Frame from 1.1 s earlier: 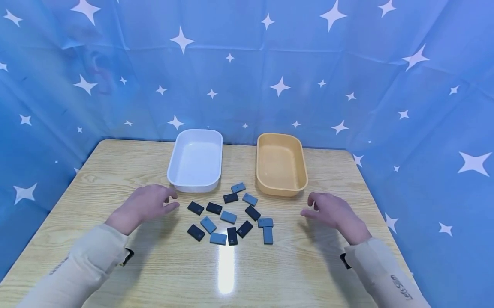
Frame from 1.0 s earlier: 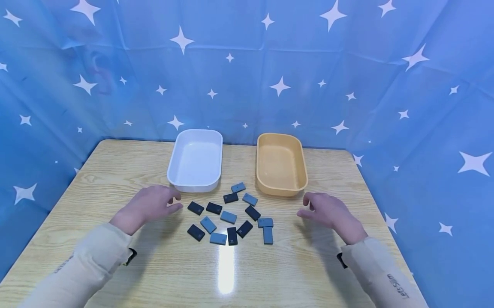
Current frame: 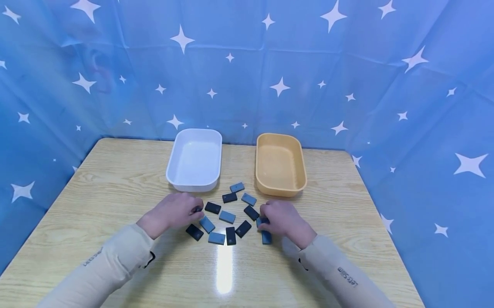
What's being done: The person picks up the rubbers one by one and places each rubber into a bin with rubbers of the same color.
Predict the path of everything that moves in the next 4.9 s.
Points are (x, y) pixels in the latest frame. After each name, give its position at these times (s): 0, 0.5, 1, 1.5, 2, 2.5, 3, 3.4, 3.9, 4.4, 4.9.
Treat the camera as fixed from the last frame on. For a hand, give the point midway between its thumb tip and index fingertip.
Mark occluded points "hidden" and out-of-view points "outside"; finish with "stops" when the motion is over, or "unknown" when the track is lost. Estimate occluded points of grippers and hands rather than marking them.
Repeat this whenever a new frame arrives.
blue rectangular rubber: (263, 222) (263, 222) (263, 222) (266, 219) (269, 210) (274, 190) (276, 173) (271, 169) (265, 172) stops
right hand: (268, 225) (267, 225) (267, 225) (270, 222) (274, 213) (278, 194) (284, 177) (281, 174) (274, 175) stops

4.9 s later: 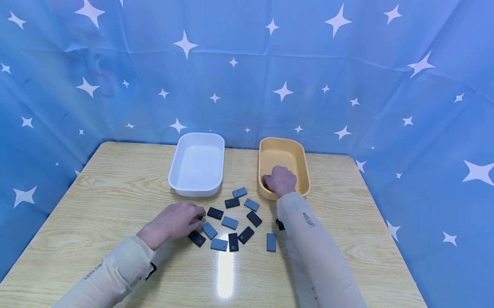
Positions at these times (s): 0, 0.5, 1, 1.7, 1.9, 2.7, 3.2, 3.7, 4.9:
left hand: (209, 222) (210, 221) (212, 220) (216, 218) (217, 218) (225, 216) (226, 216) (225, 217) (220, 211)
right hand: (275, 180) (281, 178) (282, 182) (280, 211) (281, 218) (281, 222) stops

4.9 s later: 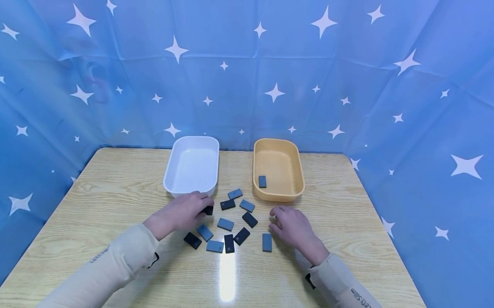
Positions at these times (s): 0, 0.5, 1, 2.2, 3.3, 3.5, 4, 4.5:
black rectangular rubber: (207, 210) (200, 198) (189, 186) (185, 174) hidden hidden hidden hidden
left hand: (214, 212) (208, 201) (197, 188) (189, 176) (190, 178) (191, 177) (196, 172) (193, 182)

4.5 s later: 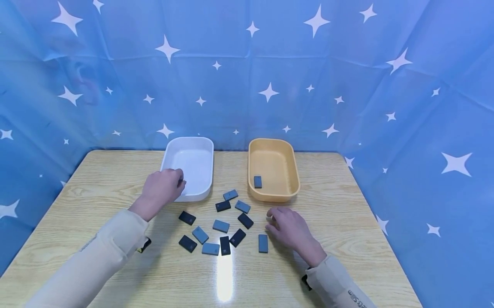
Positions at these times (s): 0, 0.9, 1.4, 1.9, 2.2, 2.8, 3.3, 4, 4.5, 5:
left hand: (187, 183) (193, 210) (198, 217) stops
right hand: (274, 223) (272, 223) (268, 221) (263, 219) (260, 218) (253, 214) (248, 213) (245, 211) (245, 206) (243, 205)

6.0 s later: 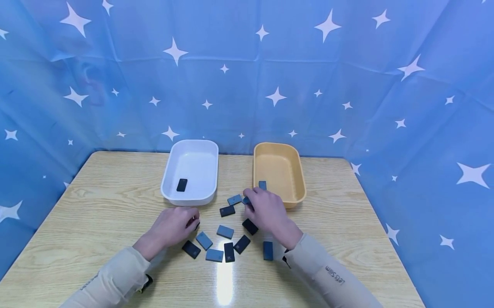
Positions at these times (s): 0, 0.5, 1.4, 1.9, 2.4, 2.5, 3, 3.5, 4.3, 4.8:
blue rectangular rubber: (248, 202) (258, 192) (271, 180) (273, 182) (272, 183) stops
left hand: (203, 222) (205, 223) (204, 224) (204, 224) (204, 224) (203, 224) (203, 225) (203, 224) (210, 222) (222, 219)
right hand: (252, 200) (262, 191) (277, 179) (278, 183) (278, 186) (278, 186) (279, 186) (281, 185) (286, 188) (276, 212)

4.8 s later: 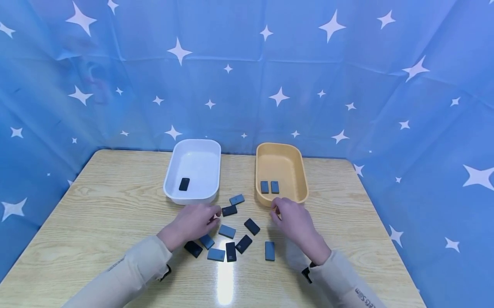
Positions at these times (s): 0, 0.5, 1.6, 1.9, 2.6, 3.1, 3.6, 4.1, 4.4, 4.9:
black rectangular rubber: (229, 210) (229, 210) (232, 211) (232, 211) (233, 214) (231, 214) (221, 207) (209, 190) (199, 181) (195, 177)
left hand: (224, 219) (233, 217) (240, 212) (240, 212) (242, 215) (241, 215) (231, 209) (219, 191) (210, 182) (204, 178)
right hand: (279, 212) (276, 223) stops

